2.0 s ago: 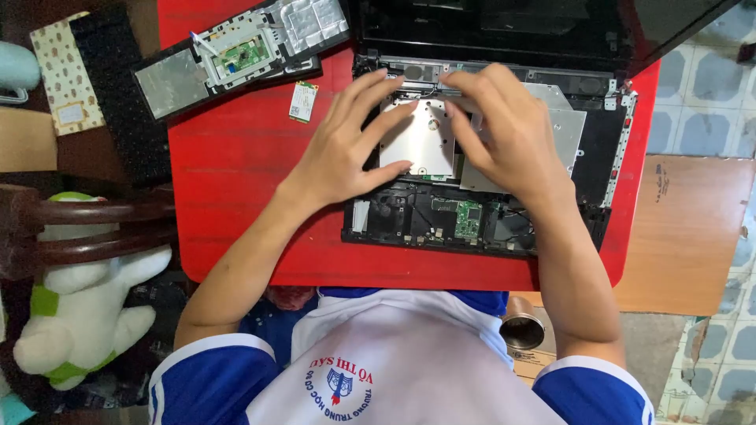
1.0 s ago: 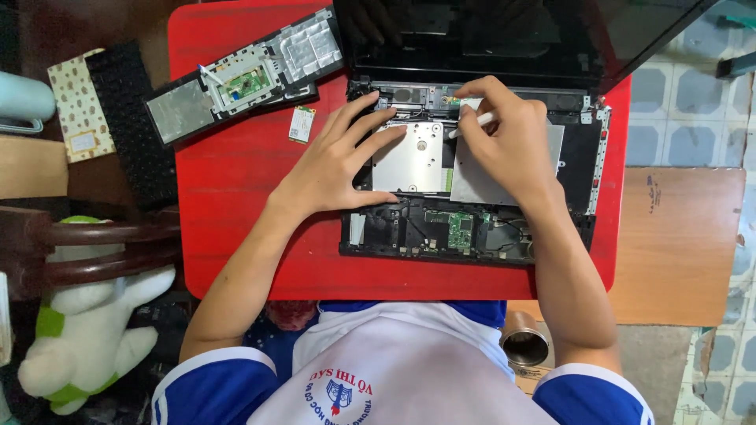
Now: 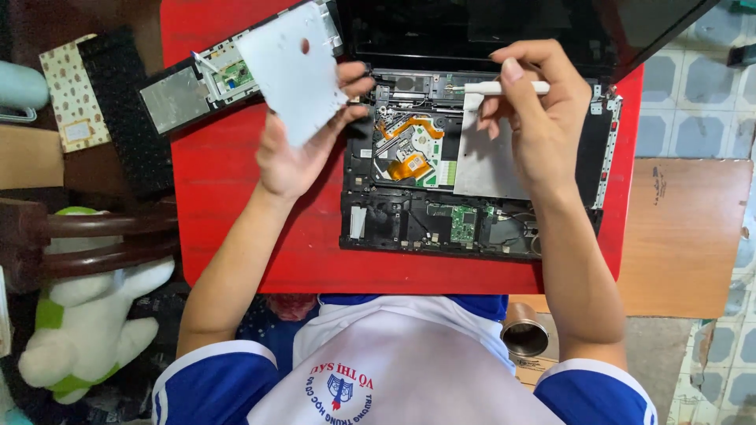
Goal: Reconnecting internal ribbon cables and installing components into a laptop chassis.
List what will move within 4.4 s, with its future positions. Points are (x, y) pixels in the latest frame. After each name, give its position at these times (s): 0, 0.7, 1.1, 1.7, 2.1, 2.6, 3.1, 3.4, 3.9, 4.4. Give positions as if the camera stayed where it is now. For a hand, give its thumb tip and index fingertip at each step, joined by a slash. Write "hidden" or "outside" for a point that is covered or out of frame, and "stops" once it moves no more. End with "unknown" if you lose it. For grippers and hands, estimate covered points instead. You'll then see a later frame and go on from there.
square silver metal cover plate: (292, 71) (389, 130) (301, 81) (273, 62) (277, 63) (280, 60) (271, 62) stops
small white screwdriver: (501, 87) (481, 112) (453, 119) hidden hidden hidden hidden hidden hidden hidden
left hand: (277, 122)/(335, 62) (393, 175)/(382, 100) (312, 124)/(281, 45) (284, 98)/(249, 31) (287, 97)/(256, 39) (285, 97)/(256, 40) (382, 139)/(381, 122) (408, 172)/(415, 136) (415, 180)/(421, 136) (413, 183)/(423, 137)
right hand: (505, 62)/(495, 61) (478, 93)/(471, 85) (444, 116)/(437, 108) (449, 129)/(430, 112) (450, 133)/(430, 113) (450, 131)/(432, 113) (452, 129)/(432, 113) (451, 130)/(433, 114) (440, 126)/(432, 117) (442, 129)/(430, 116)

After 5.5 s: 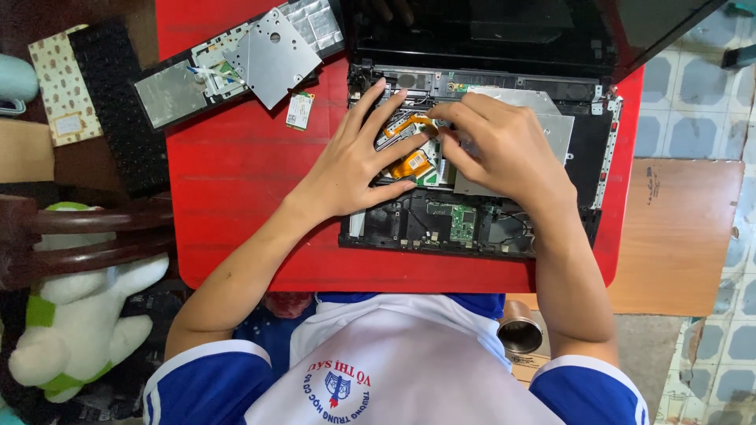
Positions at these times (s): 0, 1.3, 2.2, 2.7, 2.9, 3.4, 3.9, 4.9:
right hand: (447, 130)/(435, 115) (449, 131)/(433, 114) (449, 129)/(434, 115) (449, 131)/(433, 114) (446, 133)/(435, 117) (445, 132)/(436, 120) (448, 136)/(431, 114) (462, 113)/(453, 93)

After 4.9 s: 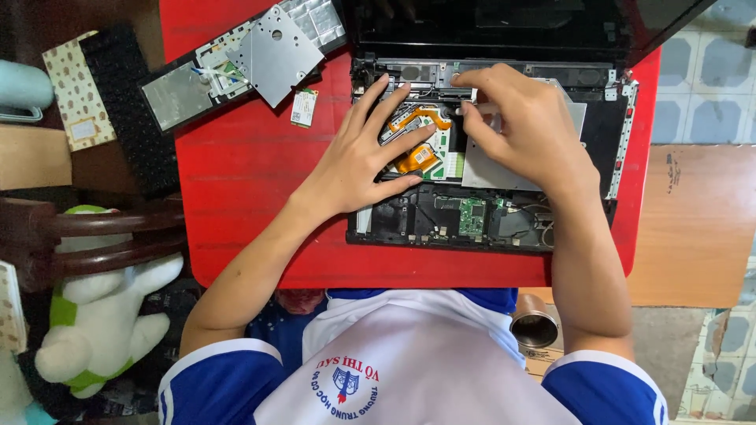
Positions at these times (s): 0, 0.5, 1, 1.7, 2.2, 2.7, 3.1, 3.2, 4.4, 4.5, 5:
left hand: (420, 178)/(433, 127) (420, 176)/(434, 122) (420, 177)/(434, 122) (422, 178)/(434, 119) (426, 182)/(439, 118) (433, 199)/(445, 126) (438, 199)/(451, 138) stops

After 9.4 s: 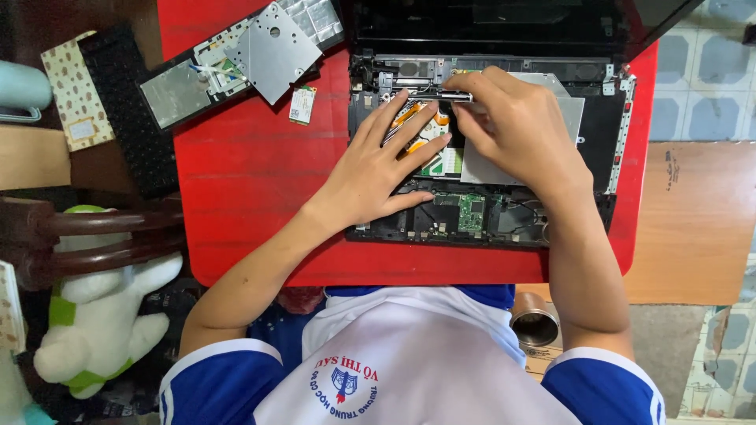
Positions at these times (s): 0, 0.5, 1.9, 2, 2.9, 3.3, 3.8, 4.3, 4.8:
left hand: (434, 193)/(450, 134) (433, 194)/(450, 134) (435, 193)/(449, 135) (434, 191)/(448, 132) (389, 126)/(391, 103) (384, 118)/(385, 100) (380, 111)/(385, 98) (376, 109)/(380, 92) (360, 97)/(367, 86)

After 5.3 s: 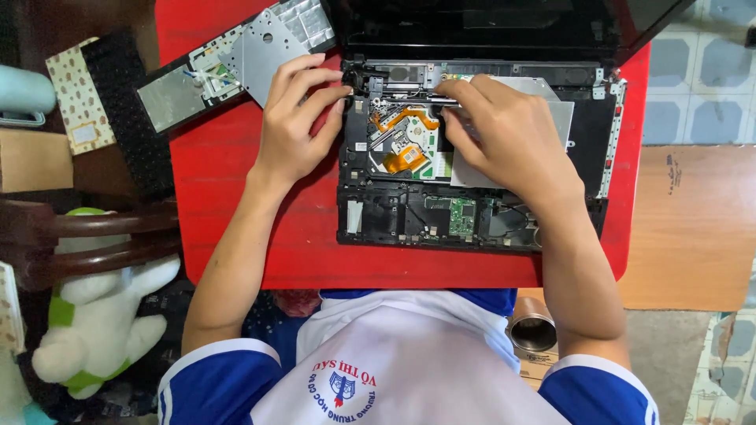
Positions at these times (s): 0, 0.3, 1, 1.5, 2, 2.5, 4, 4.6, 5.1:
right hand: (450, 112)/(445, 91) (452, 113)/(446, 94) (451, 112)/(445, 93) (450, 113)/(447, 93) (451, 112)/(447, 94) (451, 114)/(449, 97) (443, 101)/(443, 94) (434, 110)/(432, 86) (437, 115)/(439, 106)

